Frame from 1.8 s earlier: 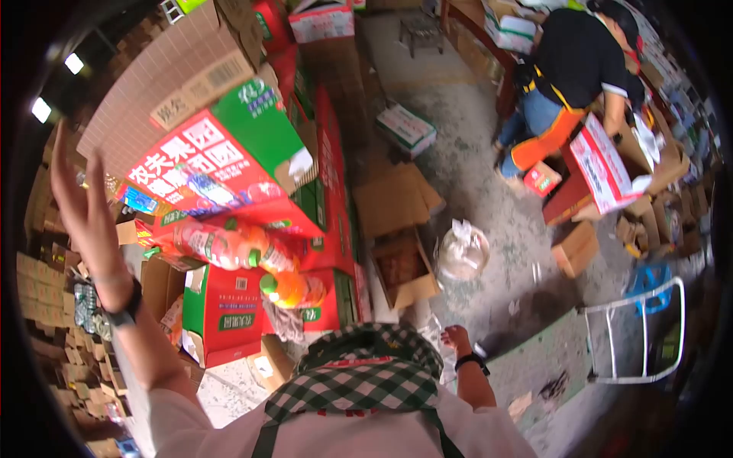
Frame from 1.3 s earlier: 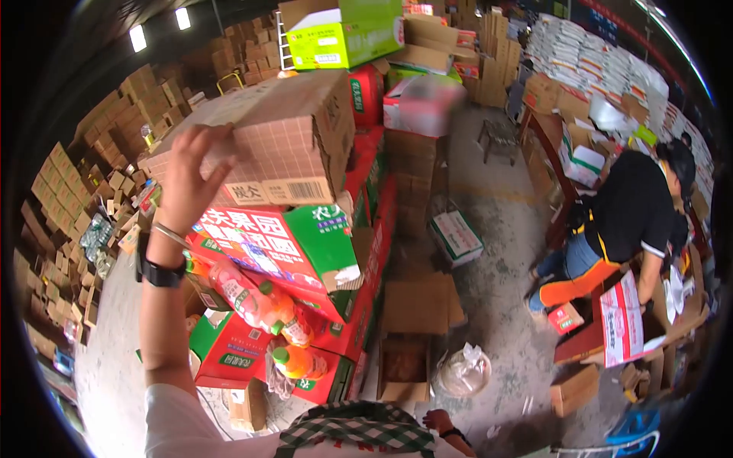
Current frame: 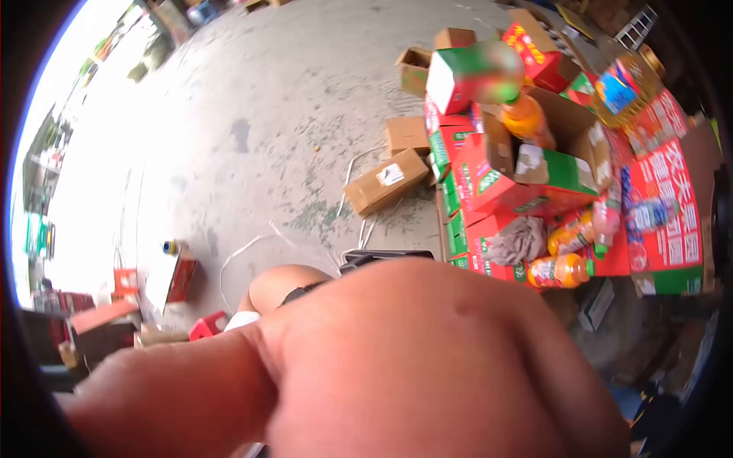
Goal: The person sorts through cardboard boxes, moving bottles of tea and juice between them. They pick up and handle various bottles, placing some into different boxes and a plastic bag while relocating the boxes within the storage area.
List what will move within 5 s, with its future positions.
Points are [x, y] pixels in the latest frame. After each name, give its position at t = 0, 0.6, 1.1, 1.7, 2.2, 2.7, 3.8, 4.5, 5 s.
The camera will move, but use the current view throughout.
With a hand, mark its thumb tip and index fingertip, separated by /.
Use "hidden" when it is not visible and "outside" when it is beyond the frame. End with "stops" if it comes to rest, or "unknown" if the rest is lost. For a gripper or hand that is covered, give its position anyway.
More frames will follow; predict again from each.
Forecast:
left hand: outside [167, 96]/[187, 102] outside/[230, 5] outside outside outside outside outside outside
right hand: [457, 309]/[456, 313] [468, 242]/[466, 245] [354, 131]/[354, 136] [349, 102]/[352, 105] [358, 1]/[359, 3] [380, 9]/[382, 11] outside outside outside

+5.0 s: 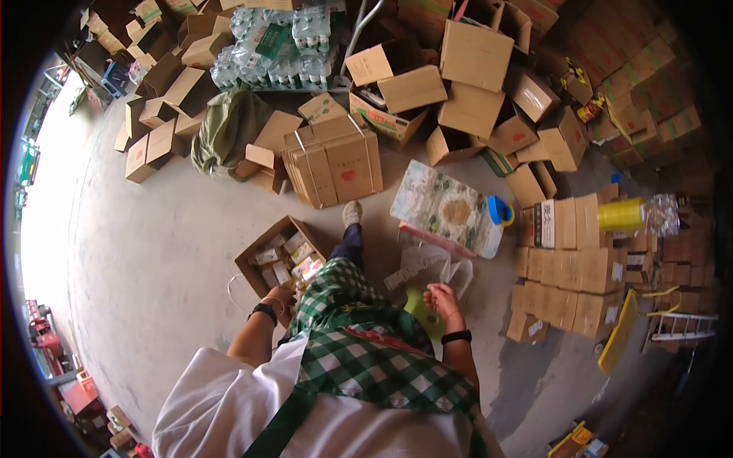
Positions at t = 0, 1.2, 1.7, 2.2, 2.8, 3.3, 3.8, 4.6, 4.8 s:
open cardboard box with red logo: [370, 65] [370, 65] [414, 67] [482, 98] [488, 114] [466, 130] stops
open plain cardboard box: [412, 89] [413, 90] [410, 93] [429, 79] [438, 105] [434, 141] [512, 152] [502, 133] [502, 133]
taped brown cardboard box: [475, 56] [475, 56] [475, 56] [558, 100] [557, 137] stops
small brown cardboard box: [471, 110] [471, 110] [471, 110] [471, 110] [471, 110] [504, 119] [518, 121] [535, 122] [535, 122]
left hand: [290, 302]/[293, 298] [386, 70]/[370, 81] [418, 84]/[418, 85] [452, 89]/[455, 90] [432, 86]/[425, 78] [453, 143]/[450, 144] [469, 120]/[470, 116] [325, 151]/[324, 154] [369, 115]/[367, 121]
right hand: [430, 285]/[428, 286] [429, 80]/[442, 91] [444, 87]/[444, 94] [565, 109]/[557, 112] [504, 114]/[506, 113] [514, 126]/[519, 129] [524, 119]/[527, 117] [470, 83]/[478, 86] [501, 32]/[492, 50]

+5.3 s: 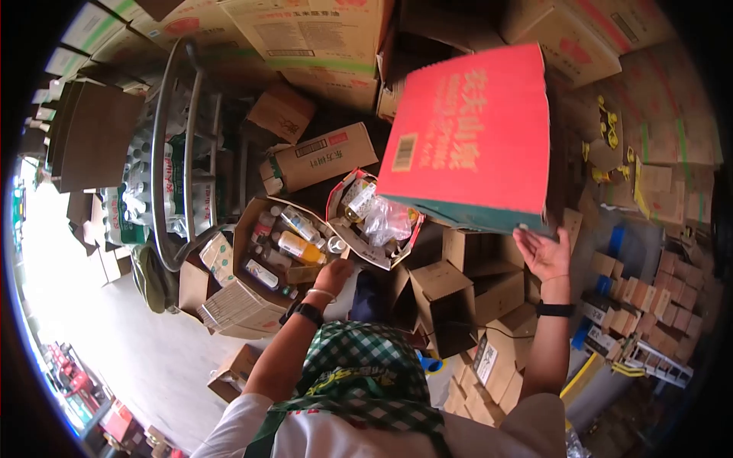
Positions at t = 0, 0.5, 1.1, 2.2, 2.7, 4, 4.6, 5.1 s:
large red and teal carton: [475, 143] [471, 155] [499, 72] [441, 106] stops
clear plastic bag: [388, 221] [388, 221] [388, 221] [404, 235] [370, 228] stops
yellow tea bottle with white label: [360, 200] [360, 200] [360, 200] [366, 203] [340, 265] [249, 384] hidden hidden
yellow tea bottle with white label: hidden hidden hidden hidden hidden [357, 193] [301, 321] [250, 340]
yellow tea bottle with white label: hidden hidden hidden hidden hidden hidden [331, 212] [358, 206]
left hand: [348, 269]/[349, 267] [306, 301]/[304, 301] [334, 284]/[337, 283] [362, 223]/[353, 203] [345, 291]/[341, 284] [270, 395]/[279, 396] [303, 330]/[310, 323] [294, 339]/[292, 336]
right hand: [564, 222]/[524, 227] [528, 245]/[514, 237] [536, 45]/[493, 62] [433, 251]/[427, 247] [367, 232]/[366, 233] [351, 199]/[353, 205] [334, 288]/[331, 280] [363, 216]/[356, 213]

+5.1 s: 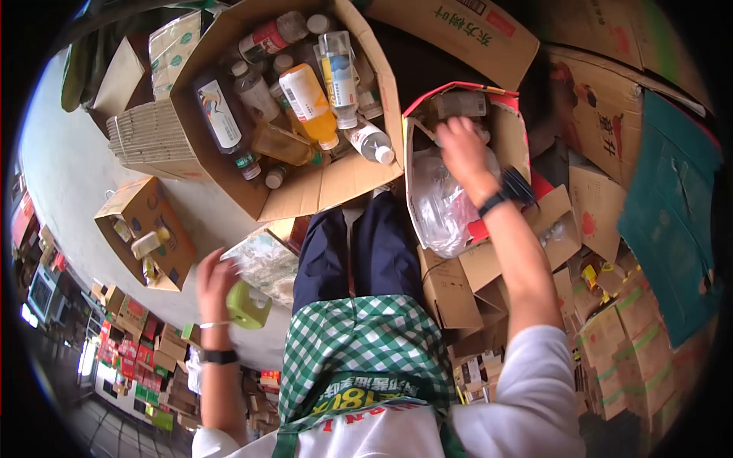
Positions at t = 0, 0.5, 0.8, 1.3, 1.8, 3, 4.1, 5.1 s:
yellow tea bottle with white label: [464, 135] [316, 283] [276, 255] [258, 264] [259, 264] [416, 266] [412, 293] [447, 230]
yellow tea bottle with white label: [458, 105] hidden hidden hidden hidden [487, 281] [459, 297] [493, 236]
left hand: [223, 270]/[218, 254] [354, 295]/[329, 242] [305, 261]/[298, 225] [291, 269]/[281, 232] [281, 263]/[282, 233] [408, 275]/[411, 233] [399, 296]/[408, 250] [448, 266]/[427, 210]
right hand: [447, 146]/[443, 133] [451, 147]/[454, 123] [444, 101]/[447, 100] [449, 107]/[447, 99] [455, 120]/[453, 105] [508, 267]/[440, 258] [445, 324]/[485, 262] [486, 248]/[516, 217]

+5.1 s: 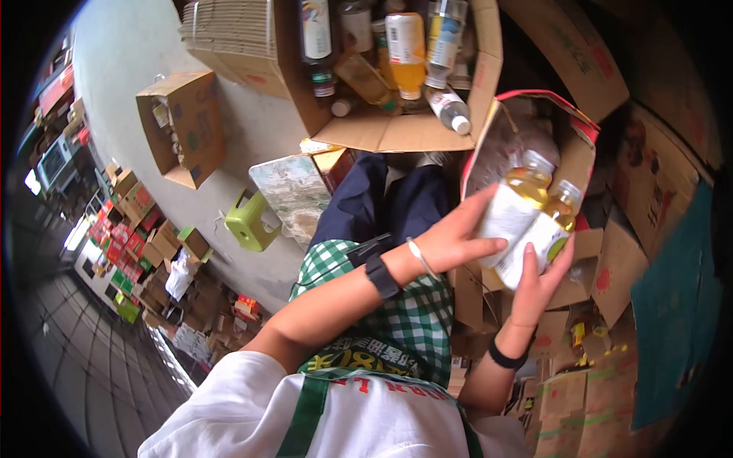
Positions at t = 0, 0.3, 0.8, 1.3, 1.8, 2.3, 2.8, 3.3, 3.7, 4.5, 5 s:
yellow tea bottle with white label: [542, 237] [535, 168] hidden hidden hidden hidden hidden hidden hidden hidden hidden
yellow tea bottle with green pear label: [318, 145] [318, 145] [318, 145] [298, 136] [178, 375] [129, 392] [84, 261] [87, 248] [92, 230] [127, 214] [146, 199]
left hand: [499, 245]/[494, 187] [360, 167]/[364, 166] [349, 130]/[355, 137] [308, 141]/[324, 137] [184, 377]/[202, 366] [122, 391]/[111, 344] [84, 261]/[92, 238] [86, 242]/[95, 234] [91, 220]/[101, 219] [136, 216]/[142, 202] [150, 203]/[163, 193]
right hand: [530, 247]/[564, 231] [426, 247]/[439, 222] [370, 225]/[372, 216] [374, 228]/[374, 225] [219, 367]/[169, 322] [142, 398]/[150, 353] [85, 260]/[106, 243] [85, 240]/[108, 238] [90, 223]/[112, 221] [136, 190]/[144, 189] [201, 115]/[197, 102]

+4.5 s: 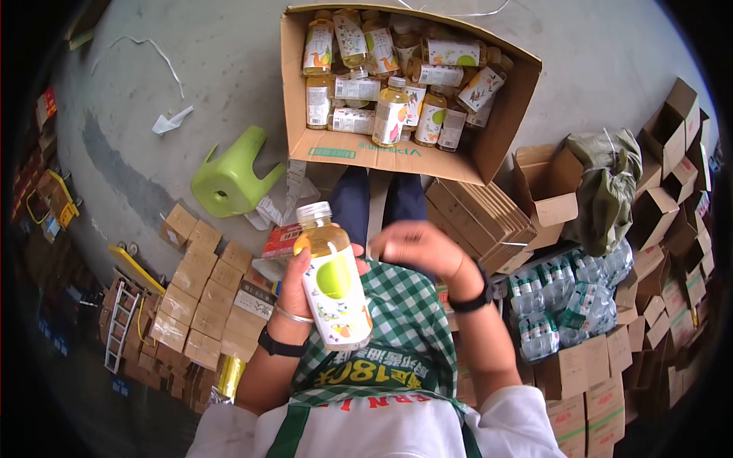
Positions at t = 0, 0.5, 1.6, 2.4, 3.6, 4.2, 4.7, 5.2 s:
yellow tea bottle with green pear label: [333, 278] [334, 212] [351, 257] [335, 221] [384, 277] [394, 285] [413, 276] [397, 250]
yellow tea bottle with green pear label: [431, 118] [433, 113] [404, 246] [414, 139] stops
yellow tea bottle with green pear label: [456, 53] [456, 53] [456, 53] [456, 53] [442, 238] [456, 252] [473, 147] [473, 147]
left hand: [299, 250]/[336, 228] [316, 209]/[327, 193] [338, 248]/[350, 207] [319, 209]/[335, 193] [365, 270]/[392, 230] [382, 280]/[399, 234] [413, 255]/[394, 218] [390, 81]/[365, 71]
right hand: [391, 248]/[380, 237] [417, 133]/[439, 132] [393, 301]/[437, 257] [444, 79]/[452, 85] [425, 271]/[464, 229] [451, 273]/[450, 231] [427, 272]/[438, 227] [400, 264]/[386, 242]

